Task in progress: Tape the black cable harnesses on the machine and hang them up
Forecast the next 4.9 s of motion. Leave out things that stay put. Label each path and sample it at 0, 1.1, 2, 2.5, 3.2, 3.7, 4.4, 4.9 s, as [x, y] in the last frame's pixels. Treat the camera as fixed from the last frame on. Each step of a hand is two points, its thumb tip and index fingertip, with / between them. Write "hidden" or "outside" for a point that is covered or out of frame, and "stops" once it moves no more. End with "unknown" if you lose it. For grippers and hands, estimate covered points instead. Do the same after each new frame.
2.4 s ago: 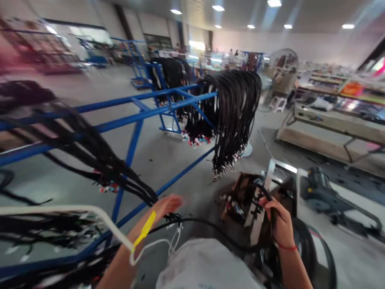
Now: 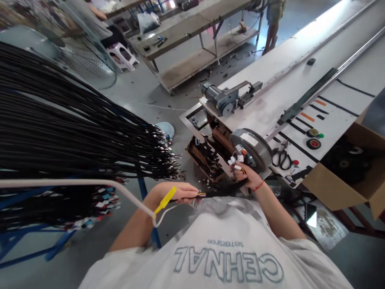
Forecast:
black cable harness with colored connectors: [220, 191] [225, 168] [216, 177] [213, 180] [217, 187] [212, 189] [209, 187] [222, 174]
left hand: [201, 197]/[195, 206] [225, 181]/[221, 187] [211, 186]/[213, 190] [205, 192]/[211, 191] [206, 201]/[209, 204] [186, 214]/[191, 211] [188, 198]/[192, 206] [222, 180]/[222, 186]
right hand: [233, 163]/[234, 170] [240, 148]/[241, 147] [218, 178]/[221, 174] [208, 188]/[212, 182] [229, 171]/[230, 167] [244, 159]/[242, 159] [224, 172]/[224, 166] [223, 175]/[225, 171]

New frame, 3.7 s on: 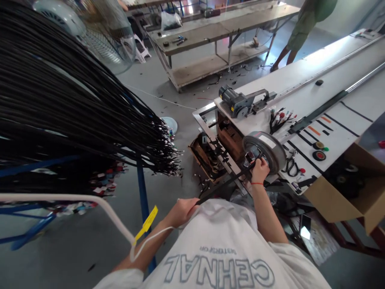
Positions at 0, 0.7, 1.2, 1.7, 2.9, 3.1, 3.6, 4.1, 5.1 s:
black cable harness with colored connectors: [224, 185] [223, 182] [237, 171] [240, 171] [244, 179] [239, 174] [245, 165] [243, 154] [245, 160]
left hand: [197, 206]/[200, 205] [198, 191]/[200, 201] [236, 176]/[235, 183] [239, 170]/[238, 183] [244, 156]/[241, 170] [254, 161]/[248, 167] [244, 164]/[243, 172] [240, 157]/[241, 162] [245, 163]/[245, 168]
right hand: [256, 159]/[254, 160] [240, 169]/[238, 164] [239, 171]/[239, 169] [241, 172]/[240, 170] [238, 181]/[238, 182] [235, 191]/[235, 188] [251, 156]/[248, 159] [252, 152]/[251, 153] [247, 157]/[246, 162]

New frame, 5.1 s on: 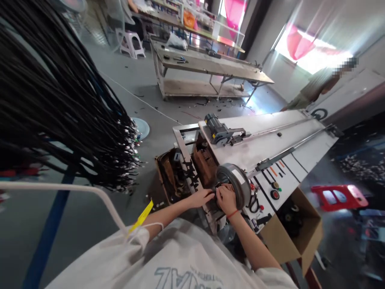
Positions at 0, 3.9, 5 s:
black cable harness with colored connectors: [215, 191] [195, 202] [216, 195]
left hand: [214, 194]/[213, 199] [166, 225]/[162, 226] [214, 198]/[207, 207]
right hand: [218, 188]/[216, 194] [263, 204]/[274, 212] [263, 206]/[270, 218]

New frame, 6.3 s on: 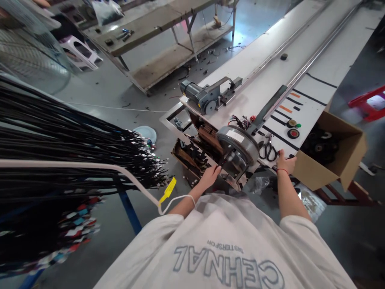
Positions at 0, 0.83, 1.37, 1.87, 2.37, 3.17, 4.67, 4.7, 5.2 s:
black cable harness with colored connectors: [222, 163] [212, 174] [219, 165] [217, 173] [218, 169] [220, 162] [219, 165] [220, 165] [223, 162]
left hand: [220, 167]/[218, 173] [207, 185]/[206, 190] [218, 171]/[218, 174] [216, 181]/[212, 184] unknown

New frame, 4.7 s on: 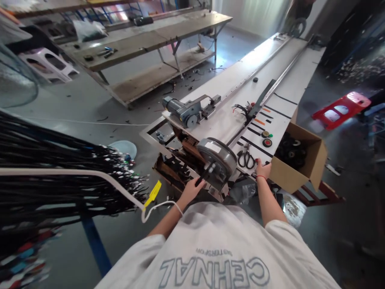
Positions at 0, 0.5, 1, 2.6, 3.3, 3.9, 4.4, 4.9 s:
black cable harness with colored connectors: [202, 177] [205, 173] [204, 175] [236, 137] [232, 136] [198, 158] [213, 166] [227, 144]
black-handled scissors: [245, 157] [245, 157] [245, 157] hidden [246, 163] [239, 178] [242, 159] [242, 159]
left hand: [204, 181]/[202, 184] [206, 185]/[201, 191] [198, 182]/[197, 189] [206, 166]/[208, 167] [201, 157]/[197, 155] [199, 163]/[196, 170] [213, 162]/[216, 167] [216, 172]/[217, 169]

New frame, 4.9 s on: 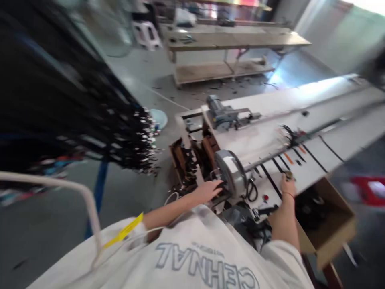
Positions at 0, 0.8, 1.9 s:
black cable harness with colored connectors: [247, 168] [261, 167] [259, 162]
left hand: [222, 190]/[224, 186] [211, 194]/[200, 202] [212, 177]/[211, 182]
right hand: [285, 176]/[290, 179] [288, 179]/[293, 181] [215, 179]/[217, 178]

